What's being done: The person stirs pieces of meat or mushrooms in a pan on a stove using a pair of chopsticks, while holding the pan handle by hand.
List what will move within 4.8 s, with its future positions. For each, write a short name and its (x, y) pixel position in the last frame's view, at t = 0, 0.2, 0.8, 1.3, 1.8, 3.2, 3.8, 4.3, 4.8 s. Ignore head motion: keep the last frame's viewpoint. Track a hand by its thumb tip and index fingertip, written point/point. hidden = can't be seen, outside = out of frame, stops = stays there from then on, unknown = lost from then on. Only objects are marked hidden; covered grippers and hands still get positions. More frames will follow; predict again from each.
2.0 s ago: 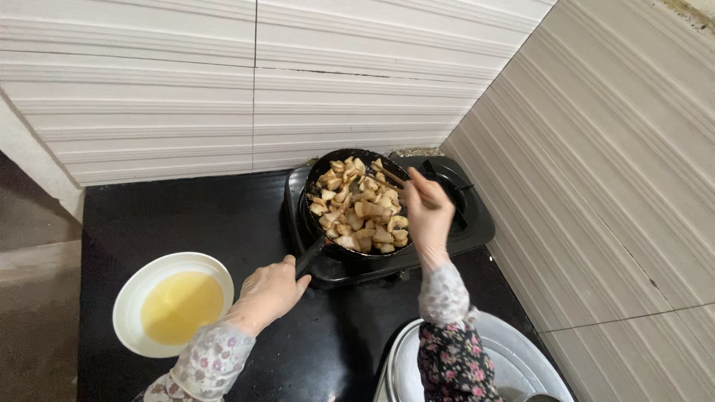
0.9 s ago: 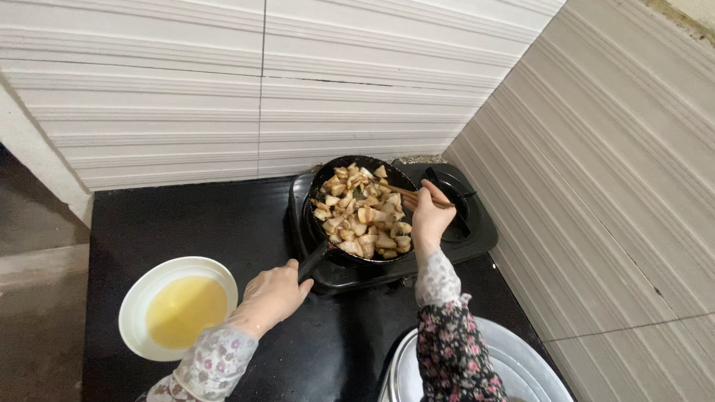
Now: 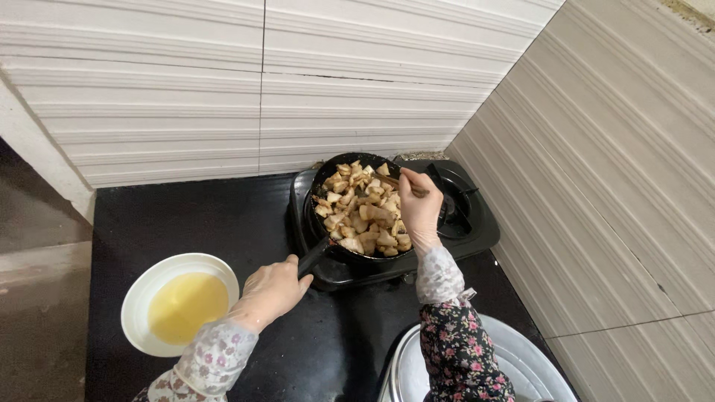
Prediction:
right hand: (400, 178)/(398, 170) (389, 177)/(388, 172) (402, 195)/(401, 184) (404, 181)/(406, 178) (410, 176)/(406, 180) (401, 179)/(401, 181) (402, 168)/(397, 165) (412, 180)/(414, 179) (395, 185)/(397, 183)

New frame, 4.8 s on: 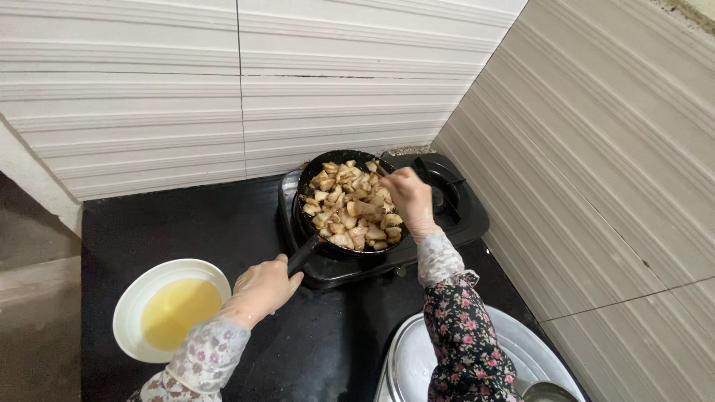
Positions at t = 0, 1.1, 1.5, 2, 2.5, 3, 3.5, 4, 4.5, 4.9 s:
pair of wooden chopsticks: (389, 176) (447, 201) (436, 219) (433, 239) (402, 291) (397, 298) (402, 296) (400, 296) stops
left hand: (299, 274)/(284, 274) (300, 273)/(284, 273) (300, 273)/(285, 274) (302, 274)/(286, 276) (301, 274)/(284, 276) (304, 276)/(285, 285) (300, 281)/(278, 290) (306, 284)/(295, 293) stops
right hand: (382, 180)/(384, 178) (459, 189)/(452, 189) (441, 212)/(440, 210) (443, 237)/(441, 231) (420, 300)/(410, 289) (410, 305)/(402, 295) (414, 300)/(404, 292) (409, 300)/(401, 290) (406, 297)/(398, 288) (404, 296)/(398, 288)

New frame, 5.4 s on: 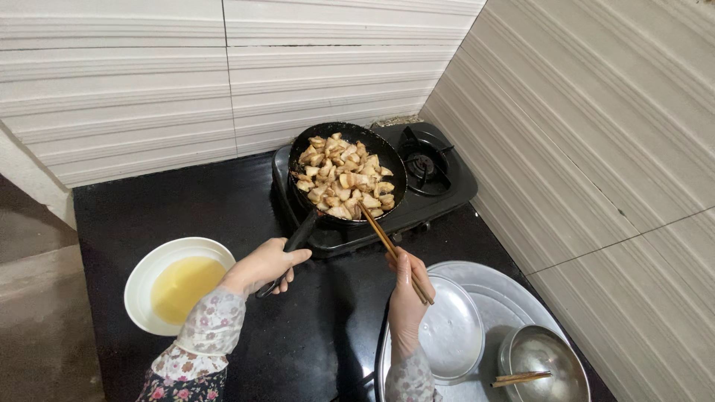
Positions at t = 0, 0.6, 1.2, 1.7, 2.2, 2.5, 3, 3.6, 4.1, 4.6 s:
pair of wooden chopsticks: (394, 254) (396, 233) (380, 213) (354, 213) (349, 213) (373, 213) (377, 179) (376, 172) (376, 154) (348, 164)
right hand: (403, 256)/(396, 249) (399, 231)/(396, 225) (380, 209)/(378, 202) (346, 213)/(347, 206) (342, 218)/(344, 210) (372, 206)/(370, 202) (380, 169)/(376, 165) (379, 161)/(377, 160) (377, 151)/(376, 147) (341, 163)/(341, 160)

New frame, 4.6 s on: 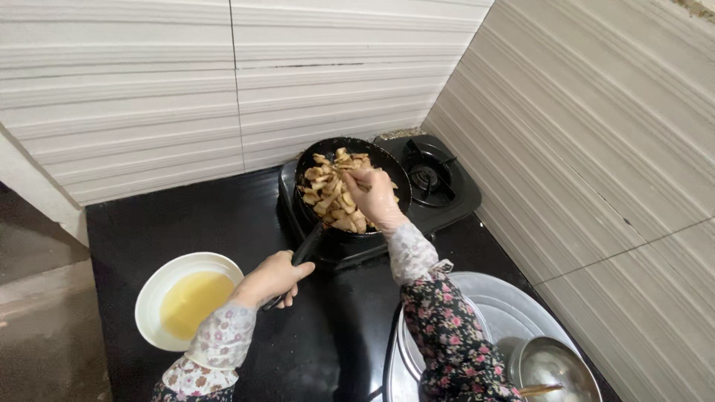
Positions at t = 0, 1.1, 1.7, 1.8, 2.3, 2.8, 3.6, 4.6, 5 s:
pair of wooden chopsticks: (353, 179) (358, 194) (347, 181) (347, 190) (355, 164) (377, 157) (387, 153) (395, 164) (399, 163)
right hand: (346, 178)/(346, 175) (349, 193)/(350, 185) (343, 180)/(342, 175) (342, 189)/(341, 185) (351, 165)/(351, 153) (382, 145)/(378, 143) (385, 144)/(386, 140) (396, 150)/(396, 147) (406, 152)/(405, 148)

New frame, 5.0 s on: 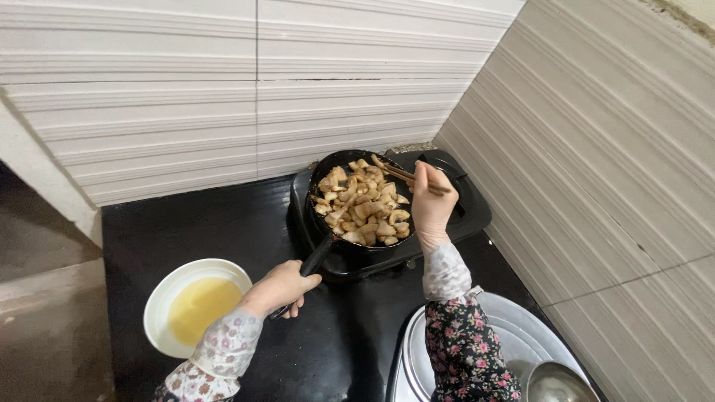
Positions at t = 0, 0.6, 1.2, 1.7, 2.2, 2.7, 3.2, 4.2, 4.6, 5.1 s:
pair of wooden chopsticks: (411, 178) (423, 198) (418, 203) (424, 224) (425, 230) (385, 246) (408, 234) (434, 237) (423, 237) (417, 228)
left hand: (317, 277)/(308, 284) (316, 279)/(308, 284) (316, 277)/(307, 282) (317, 279)/(309, 281) (315, 277)/(308, 284) (316, 275)/(308, 282) (316, 275)/(309, 281) (317, 276)/(307, 284) (319, 276)/(307, 285) (394, 235)/(396, 224)
right hand: (418, 167)/(418, 163) (425, 187)/(425, 185) (417, 197)/(417, 193) (425, 216)/(422, 212) (423, 222)/(420, 217) (388, 248)/(388, 239) (428, 216)/(419, 216) (451, 223)/(441, 223) (434, 220)/(427, 225) (413, 207)/(410, 218)

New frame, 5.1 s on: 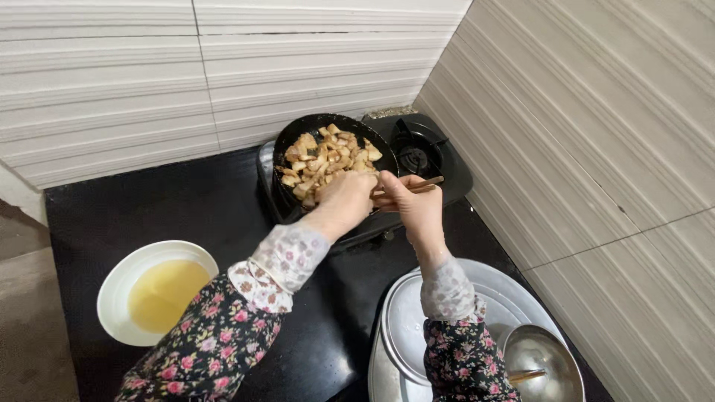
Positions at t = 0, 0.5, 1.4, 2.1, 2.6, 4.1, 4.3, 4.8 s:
pair of wooden chopsticks: (393, 194) (380, 199) (382, 197) (380, 207) (391, 213) (387, 250) (387, 251) (396, 231)
left hand: (369, 203)/(372, 191) (361, 185)/(362, 178) (352, 187)/(351, 183) (354, 206)/(357, 193) (291, 250)/(278, 247) (290, 251)/(283, 257) stops
right hand: (388, 172)/(386, 184) (394, 195)/(388, 200) (397, 199)/(394, 203) (374, 203)/(374, 191) (378, 199)/(378, 194) (394, 256)/(389, 247) (393, 255)/(390, 246) (404, 233)/(402, 222)

